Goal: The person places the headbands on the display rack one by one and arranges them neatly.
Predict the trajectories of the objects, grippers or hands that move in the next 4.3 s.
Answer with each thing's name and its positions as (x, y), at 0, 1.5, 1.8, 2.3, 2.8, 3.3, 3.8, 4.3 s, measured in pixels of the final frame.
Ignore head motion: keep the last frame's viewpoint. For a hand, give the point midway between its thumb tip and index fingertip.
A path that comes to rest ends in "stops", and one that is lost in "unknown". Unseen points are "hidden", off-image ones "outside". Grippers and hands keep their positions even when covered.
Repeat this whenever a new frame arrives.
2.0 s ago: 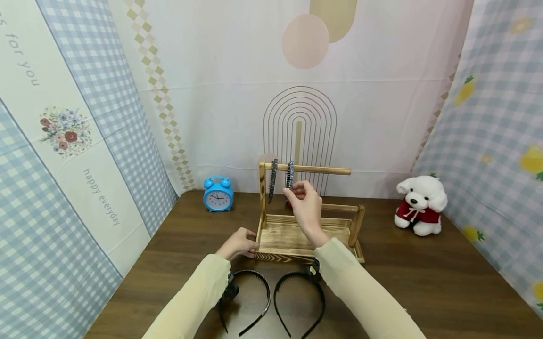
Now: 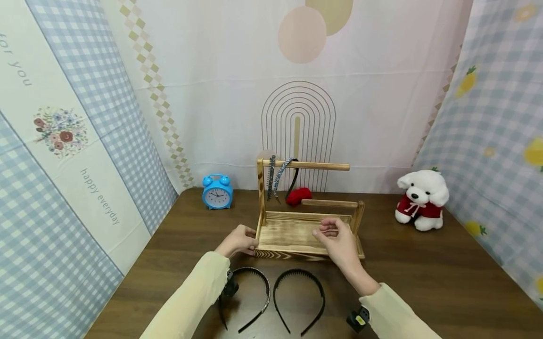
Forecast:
plain black toothed headband: (300, 298) (300, 298) (300, 296) (302, 293) (295, 290) (294, 288) (297, 282) (301, 270)
right hand: (319, 227) (323, 288) (324, 286) (324, 285) (316, 283) (314, 280) (317, 274) (321, 265)

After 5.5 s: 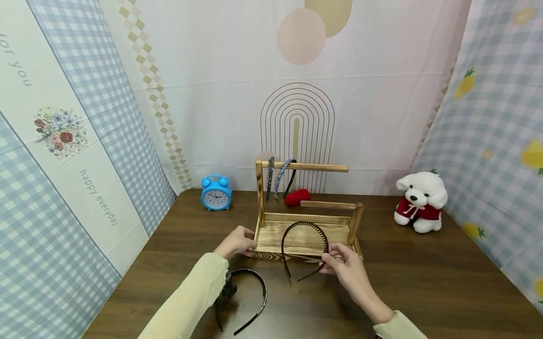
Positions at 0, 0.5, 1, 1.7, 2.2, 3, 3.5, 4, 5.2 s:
plain black toothed headband: (305, 248) (309, 239) (310, 233) (306, 224) (302, 223) (303, 218) (305, 215) (311, 216) (325, 213)
right hand: (325, 253) (328, 246) (328, 240) (321, 232) (315, 230) (312, 223) (313, 222) (317, 225) (327, 223)

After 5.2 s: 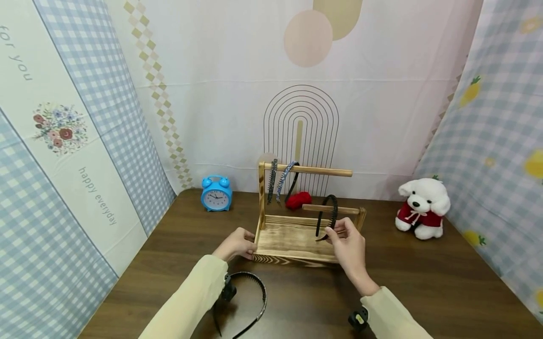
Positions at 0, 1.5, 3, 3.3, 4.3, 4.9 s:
plain black toothed headband: (327, 218) (340, 225) (344, 224) stops
right hand: (329, 228) (343, 235) (349, 235) (348, 237) (329, 250) (315, 258)

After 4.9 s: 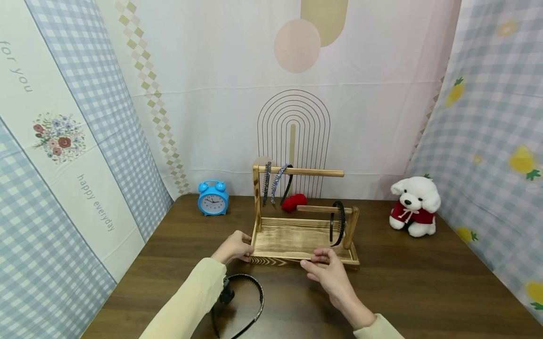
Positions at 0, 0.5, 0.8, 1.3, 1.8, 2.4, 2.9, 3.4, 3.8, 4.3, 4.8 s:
right hand: (309, 257) (301, 264) (296, 269) (284, 279) (269, 292) (258, 299) (262, 293) (259, 297) (258, 297) (261, 295) (268, 295)

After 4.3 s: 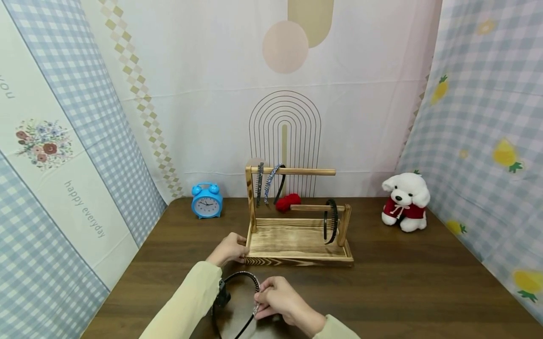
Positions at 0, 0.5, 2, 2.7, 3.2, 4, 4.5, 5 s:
black headband with pale pink trim: (236, 303) (243, 303) (271, 263) (279, 250) (283, 244) (288, 233) (288, 228) (291, 227)
right hand: (257, 295) (264, 295) (289, 262) (296, 253) (298, 249) (301, 240) (299, 237) (302, 234)

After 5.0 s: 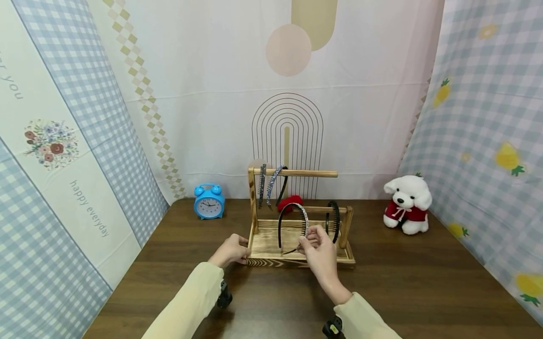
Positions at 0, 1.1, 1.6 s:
black headband with pale pink trim: (294, 228) (304, 224) (308, 225)

